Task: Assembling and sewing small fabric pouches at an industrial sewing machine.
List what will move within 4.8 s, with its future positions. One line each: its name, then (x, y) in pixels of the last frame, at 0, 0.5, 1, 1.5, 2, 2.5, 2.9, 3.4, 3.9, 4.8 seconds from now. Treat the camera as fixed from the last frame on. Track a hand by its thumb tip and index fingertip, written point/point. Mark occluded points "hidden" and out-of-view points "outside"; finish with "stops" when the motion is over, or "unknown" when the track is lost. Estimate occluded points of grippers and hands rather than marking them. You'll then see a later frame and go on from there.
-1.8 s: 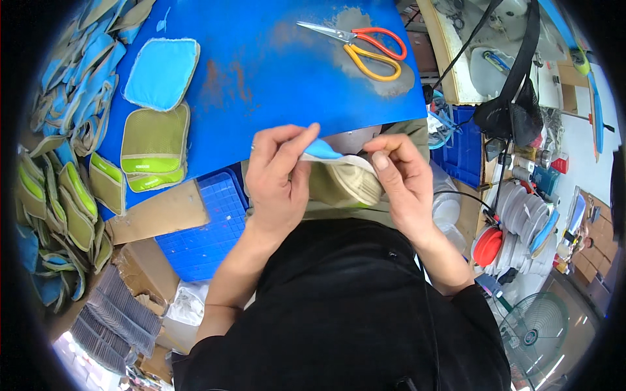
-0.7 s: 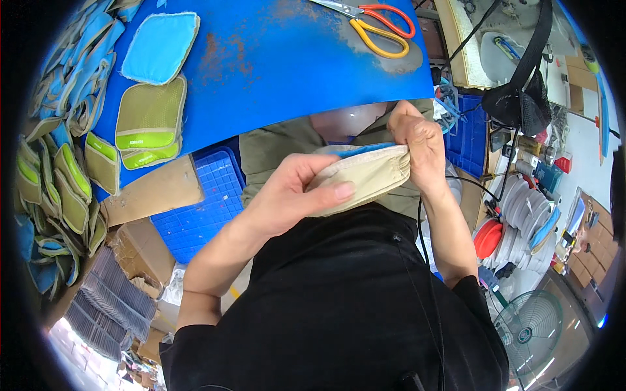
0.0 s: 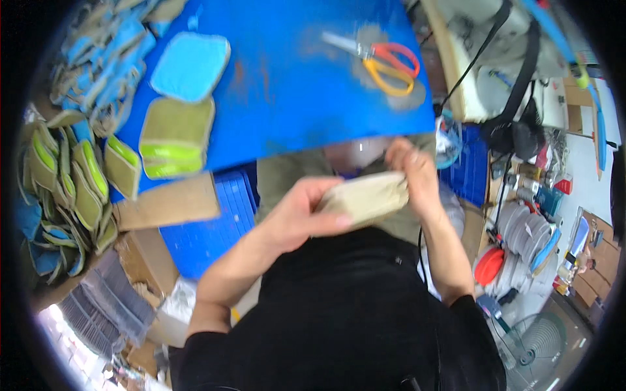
olive and blue sewn pouch with lime stripe: (364, 197) (334, 164) (332, 164) (335, 152) (332, 113) (298, 89) outside outside stops
left hand: (349, 221)/(365, 199) (302, 175)/(302, 177) (327, 165)/(317, 166) (286, 170)/(276, 145) (279, 94)/(295, 87) (239, 66)/(222, 84) outside/(215, 5) unknown
right hand: (408, 151)/(403, 180) (381, 156)/(406, 155) (349, 177)/(355, 113) (406, 124)/(404, 100) (420, 70)/(425, 71) (375, 101)/(376, 84) (391, 127)/(395, 108) (389, 166)/(390, 154) (352, 175)/(352, 163) (346, 189)/(343, 183)

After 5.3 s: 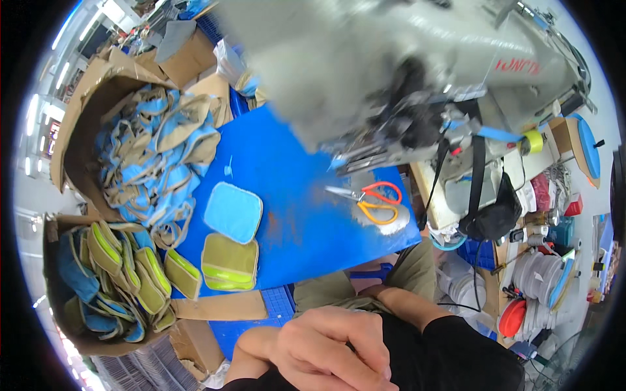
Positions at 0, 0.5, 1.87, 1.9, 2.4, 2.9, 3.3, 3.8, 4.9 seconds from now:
blue and khaki zippered fabric loop: hidden hidden hidden hidden hidden hidden hidden (169, 128) (286, 245)
left hand: outside/(385, 388) outside (303, 366)/(278, 317) (309, 378)/(275, 319) outside (201, 254)/(192, 249) (198, 202)/(195, 205) (159, 137)/(149, 138) (227, 225)/(247, 206)
right hand: (356, 291)/(353, 284) (349, 275)/(348, 267) (353, 276)/(351, 269) (351, 277)/(349, 271) (358, 278)/(357, 272) (359, 273)/(355, 268) (360, 283)/(356, 279) (358, 287)/(354, 280) (327, 286)/(322, 279)

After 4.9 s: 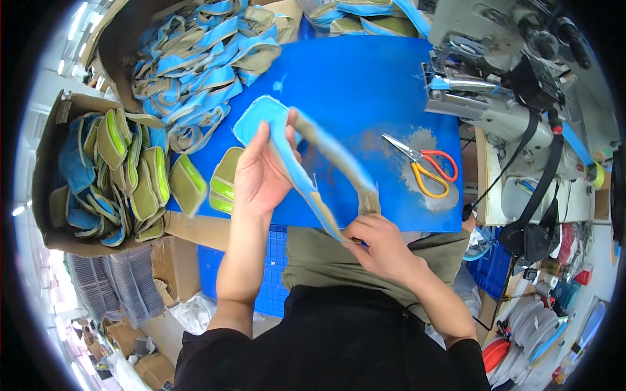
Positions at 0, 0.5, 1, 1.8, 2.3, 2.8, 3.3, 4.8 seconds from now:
blue and khaki zippered fabric loop: (325, 176) (315, 192) (328, 188) (313, 184) (338, 184) (334, 199) (349, 190) (360, 217)
olive mesh panel with light blue backing: (260, 121) (260, 121) (260, 121) (260, 121) (260, 121) (260, 121) (260, 121) (341, 121)
left hand: (262, 127)/(296, 112) (260, 119)/(282, 105) (256, 138)/(281, 112) (242, 120)/(271, 108) (346, 203)/(366, 179) (324, 185)/(331, 166) (297, 163)/(287, 138) (320, 180)/(349, 165)
right hand: (350, 244)/(349, 234) (353, 252)/(358, 246) (357, 246)/(364, 201) (379, 257)/(386, 248) (353, 224)/(358, 217) (349, 216)/(351, 208) (386, 210)/(389, 207) (371, 196)/(373, 188)

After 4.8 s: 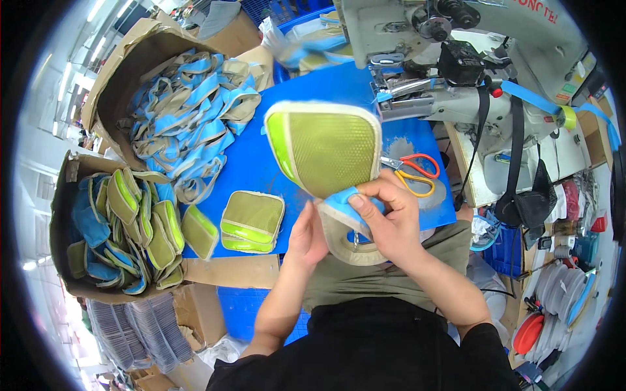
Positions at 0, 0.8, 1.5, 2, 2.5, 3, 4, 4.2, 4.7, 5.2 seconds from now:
blue and khaki zippered fabric loop: (352, 225) (341, 217) (341, 215) (349, 219) (347, 222) (354, 216) (363, 145) (362, 146) (361, 135) (358, 129)
olive mesh panel with light blue backing: (325, 149) (339, 173) (344, 193) (342, 200) (344, 204) (357, 195) (406, 209) (405, 207) (393, 195) (385, 186)
left hand: (313, 201)/(336, 184) (338, 208)/(332, 206) (334, 203)/(330, 197) (333, 208)/(320, 210) (330, 211)/(313, 216) (338, 196)/(316, 199) (366, 94)/(371, 80) (364, 91)/(370, 79) (353, 68)/(367, 52) (364, 58)/(376, 52)
right hand: (355, 203)/(355, 196) (372, 213)/(375, 207) (373, 217)/(378, 209) (378, 211)/(389, 209) (374, 212)/(392, 214) (381, 207)/(392, 204) (390, 126)/(382, 130) (389, 124)/(381, 128) (393, 105)/(383, 111) (393, 106)/(383, 109)

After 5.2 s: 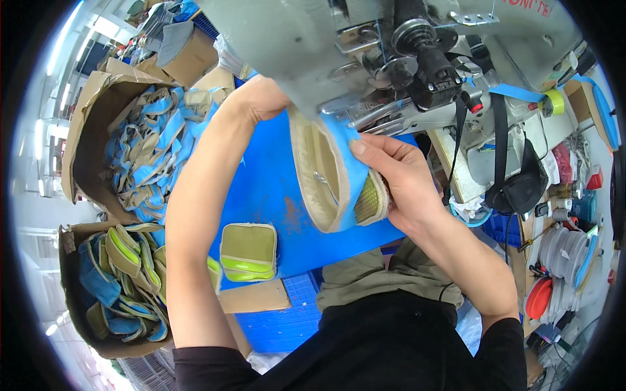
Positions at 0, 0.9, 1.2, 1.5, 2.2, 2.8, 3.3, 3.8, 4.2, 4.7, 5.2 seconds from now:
blue and khaki zippered fabric loop: (328, 168) (317, 176) (351, 215) (354, 209) (340, 172) (339, 163) (328, 167) (335, 163) (342, 167) (334, 171) (342, 169)
olive mesh panel with light blue backing: (371, 197) (356, 177) (392, 241) (375, 188) (369, 167) (357, 155) (348, 145) (350, 148) (351, 150) (353, 152) hidden
left hand: (320, 83)/(333, 71) (325, 230)/(322, 215) (344, 276)/(351, 250) (336, 166)/(351, 145) (370, 192)/(371, 178) (367, 185)/(371, 169) (341, 159)/(329, 138) (350, 184)/(359, 166) (343, 171)/(360, 152) (349, 181)/(348, 160) (342, 168)/(359, 148)
right hand: (359, 142)/(349, 142) (380, 190)/(375, 180) (386, 239)/(382, 250) (369, 258)/(379, 260) (363, 185)/(362, 165) (361, 169)/(361, 155) (348, 157)/(363, 144) (347, 164)/(356, 153) (355, 158)/(356, 144) (348, 166)/(353, 151) (361, 163)/(357, 148)

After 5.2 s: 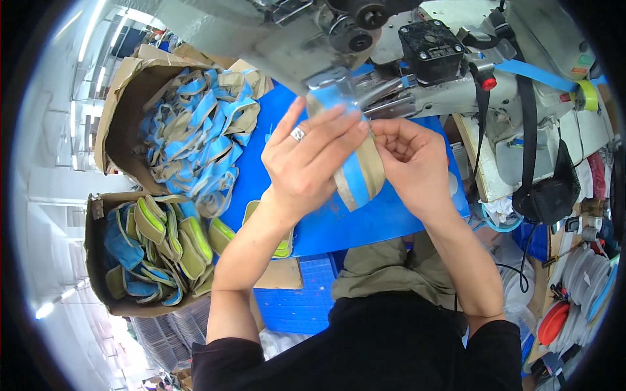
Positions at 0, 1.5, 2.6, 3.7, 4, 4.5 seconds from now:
blue and khaki zippered fabric loop: (348, 149) (354, 137) (346, 151) (296, 181) (299, 177) (283, 129)
olive mesh panel with light blue backing: hidden (341, 151) (381, 165) (335, 195) (352, 203) (359, 182)
left hand: (347, 147)/(363, 127) (405, 232)/(412, 215) (359, 152)/(357, 132) (312, 142)/(312, 140) (300, 127)/(321, 138) (262, 95)/(277, 93)
right hand: (371, 144)/(367, 129) (395, 173)/(394, 144) unknown

